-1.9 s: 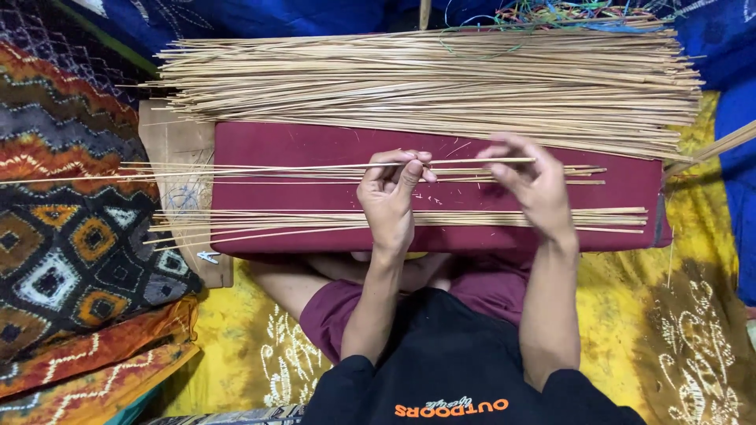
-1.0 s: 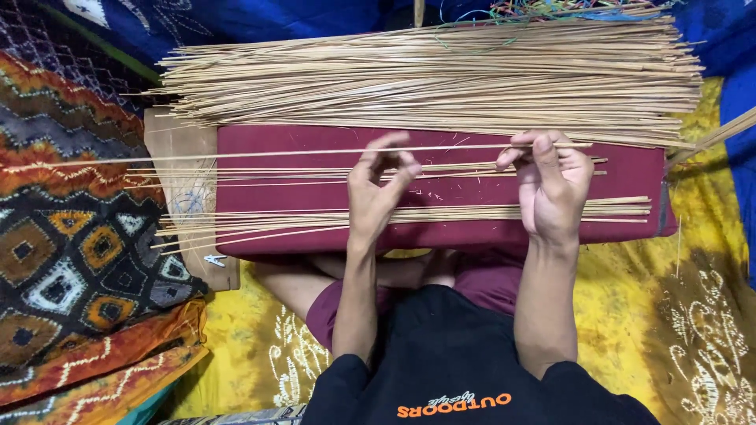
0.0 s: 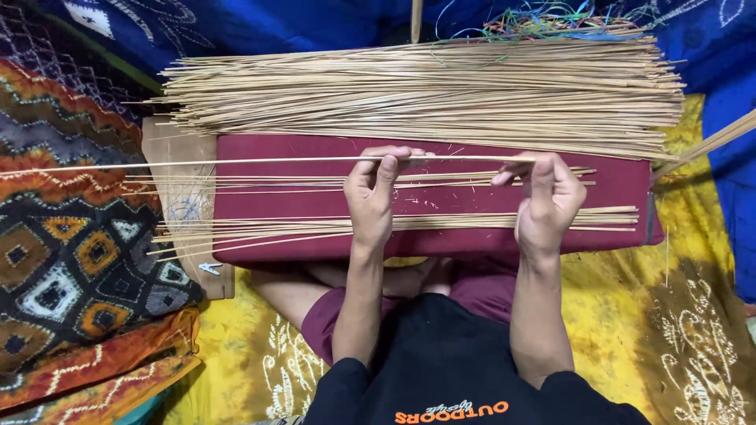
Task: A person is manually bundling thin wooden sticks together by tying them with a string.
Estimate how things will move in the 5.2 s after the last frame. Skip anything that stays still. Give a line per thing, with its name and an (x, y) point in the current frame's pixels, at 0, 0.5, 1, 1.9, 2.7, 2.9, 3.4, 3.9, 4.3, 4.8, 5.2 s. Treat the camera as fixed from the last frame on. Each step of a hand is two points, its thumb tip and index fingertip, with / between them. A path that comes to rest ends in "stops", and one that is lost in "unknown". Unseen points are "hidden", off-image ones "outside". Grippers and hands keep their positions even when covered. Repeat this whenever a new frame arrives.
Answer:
thin wooden stick: (248, 161) (236, 158) (231, 164) (214, 162) (227, 176) (218, 171) (229, 179) (230, 172) (233, 175) (241, 165) (241, 166)
left hand: (392, 154)/(410, 154) (426, 156)/(439, 152) (399, 153)/(411, 154) (406, 159)/(420, 156) (424, 168)/(439, 170) (403, 163)/(417, 163) (418, 167)/(433, 169) (435, 165)/(447, 168) (445, 165)/(460, 165) (428, 163)/(443, 161) (428, 162)/(442, 162)
right hand: (548, 157)/(512, 162) (502, 167)/(496, 173) (459, 194)/(509, 126) (465, 178)/(468, 170) (513, 141)/(507, 183) (488, 188)/(499, 144) (499, 156)/(489, 179) (498, 149)/(491, 192) (519, 149)/(499, 188) (492, 178)/(491, 173) (473, 184)/(504, 148)

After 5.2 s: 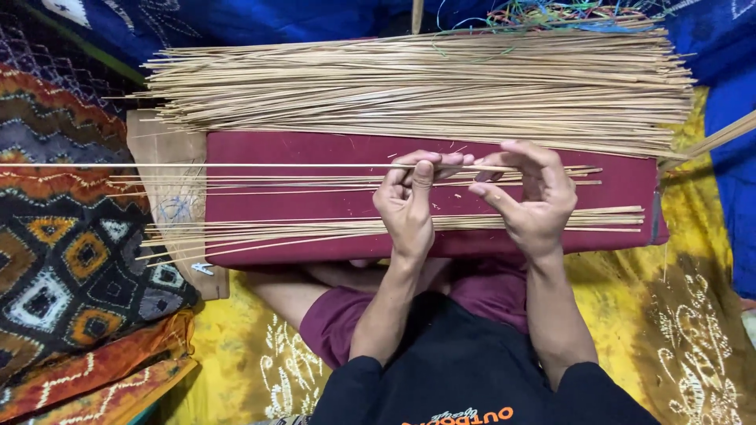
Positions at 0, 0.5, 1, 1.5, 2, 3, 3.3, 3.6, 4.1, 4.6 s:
thin wooden stick: (234, 165) (239, 173) (241, 152) (254, 167) (258, 169) (262, 162) (259, 168) (255, 161) (260, 173) (244, 146)
left hand: (426, 161)/(439, 161) (450, 168)/(465, 170) (434, 155)/(441, 152) (414, 152)/(425, 154) (415, 150)/(426, 150) (411, 145)/(428, 142) (409, 150)/(425, 148) (392, 145)/(415, 152) (407, 152)/(426, 158) (427, 166)/(422, 136)
right hand: (471, 183)/(503, 147) (552, 144)/(512, 182) (533, 143)/(522, 184) (507, 158)/(486, 171) (490, 169)/(472, 182) (487, 182)/(484, 194) (567, 158)/(505, 140) (477, 169)/(495, 148) (494, 149)/(492, 144) (463, 141)/(473, 138)

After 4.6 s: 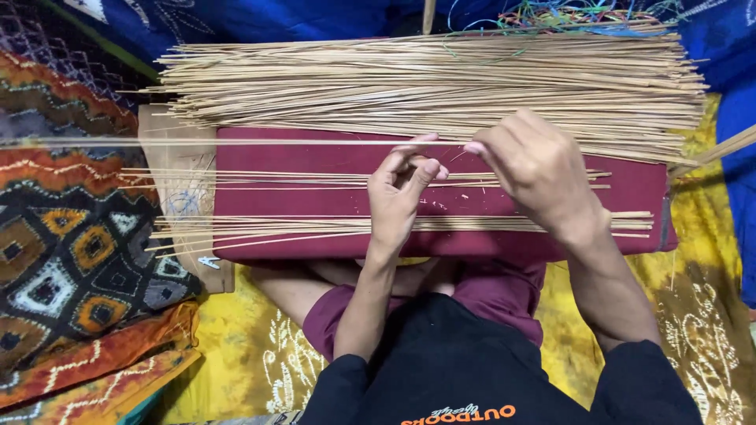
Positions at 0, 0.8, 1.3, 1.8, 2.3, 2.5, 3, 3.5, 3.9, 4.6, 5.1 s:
thin wooden stick: (254, 142) (277, 132) (262, 149) (263, 106) (276, 135) (301, 160) (291, 159) (286, 165) (277, 170) (256, 167) (243, 156)
left hand: (434, 166)/(431, 136) (376, 159)/(372, 142) (362, 141)/(376, 140) (307, 154)/(329, 165) (346, 160)/(324, 112) (352, 158)/(364, 151) (399, 157)/(400, 150) (393, 154)/(401, 155) (387, 160)/(395, 161) (383, 157)/(390, 160) (435, 158)/(436, 161)
right hand: (471, 141)/(482, 139) (518, 130)/(528, 133) (506, 138)/(515, 139) (504, 137)/(508, 137) (497, 151)/(499, 150) (481, 166)/(479, 159) (510, 161)/(503, 156) (549, 148)/(514, 145) (535, 155)/(510, 154) (557, 147)/(524, 151) (491, 173)/(492, 170)

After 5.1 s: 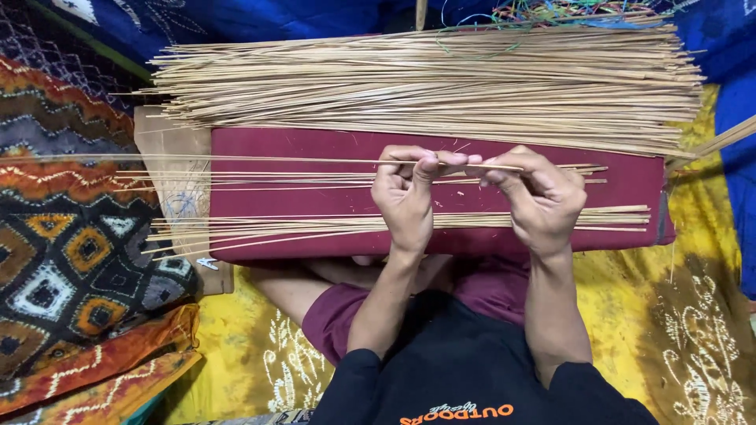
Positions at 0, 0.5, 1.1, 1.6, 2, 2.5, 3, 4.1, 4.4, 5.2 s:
thin wooden stick: (236, 158) (225, 163) (230, 153) (228, 159) (230, 163) (229, 167) (238, 184) (222, 160) (217, 154) (247, 153)
left hand: (430, 155)/(431, 158) (443, 157)/(438, 153) (426, 151)/(428, 148) (432, 153)/(434, 152) (425, 159)/(430, 158) (422, 154)/(425, 153) (430, 170)/(437, 170) (450, 161)/(451, 158) (453, 166)/(456, 163) (445, 158)/(448, 154)
right hand: (486, 169)/(487, 166) (508, 162)/(497, 176) (481, 181)/(486, 168) (494, 163)/(487, 165) (558, 147)/(498, 165) (503, 169)/(497, 162) (519, 169)/(520, 168) (491, 164)/(489, 179) (475, 175)/(475, 198) (540, 159)/(487, 193)

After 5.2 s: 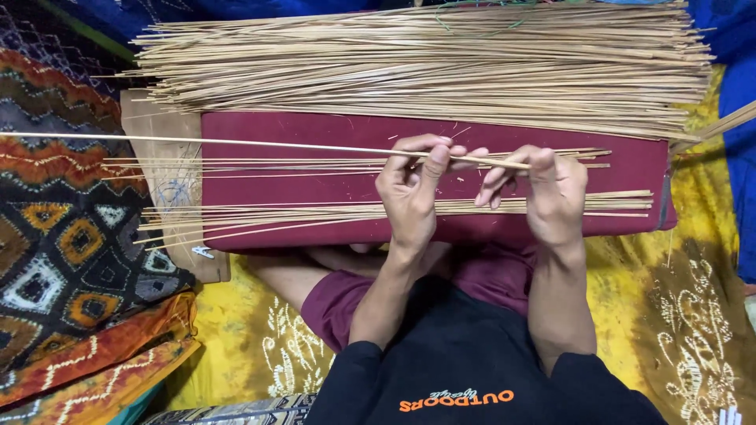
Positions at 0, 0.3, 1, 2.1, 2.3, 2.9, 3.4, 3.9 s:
thin wooden stick: (236, 142) (232, 139) (236, 134) (324, 168) (335, 167) (353, 165) hidden hidden
small bunch of thin wooden sticks: (356, 165) (356, 165) (356, 165) (356, 165) (356, 165) (366, 159) (370, 157) (380, 146)
left hand: (444, 146)/(447, 142) (449, 147)/(453, 141) (417, 142)/(440, 143) (273, 180)/(301, 196) (369, 175)/(363, 176) (386, 162)/(384, 155) (385, 161)/(381, 155) (455, 154)/(446, 136)
right hand: (542, 146)/(487, 182) (510, 152)/(500, 188) (504, 145)/(520, 184) (540, 123)/(561, 135) (528, 136)/(548, 148) (533, 152)/(528, 142) (515, 164)/(529, 150) (512, 146)/(530, 140)

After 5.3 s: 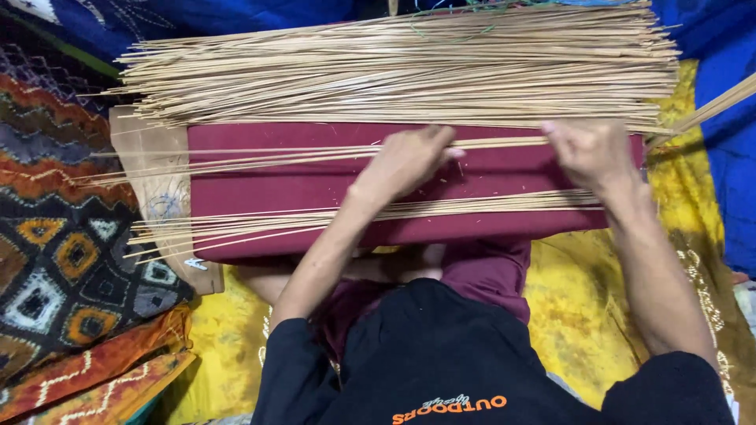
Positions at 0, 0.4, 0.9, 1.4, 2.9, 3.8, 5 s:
small bunch of thin wooden sticks: (351, 151) (356, 153) (362, 161) (355, 160) (353, 160) (352, 167) (347, 167)
left hand: (460, 155)/(439, 141) (420, 153)/(410, 150) (386, 161)/(381, 154) (378, 157)/(375, 151) (378, 157)/(379, 150) (394, 176)/(380, 157) (341, 99)/(350, 109)
right hand: (549, 125)/(557, 150) (501, 147)/(503, 141) (506, 151)/(505, 144) (501, 154)/(501, 145) (505, 143)/(501, 135) (493, 167)/(493, 144) (500, 77)/(506, 74)

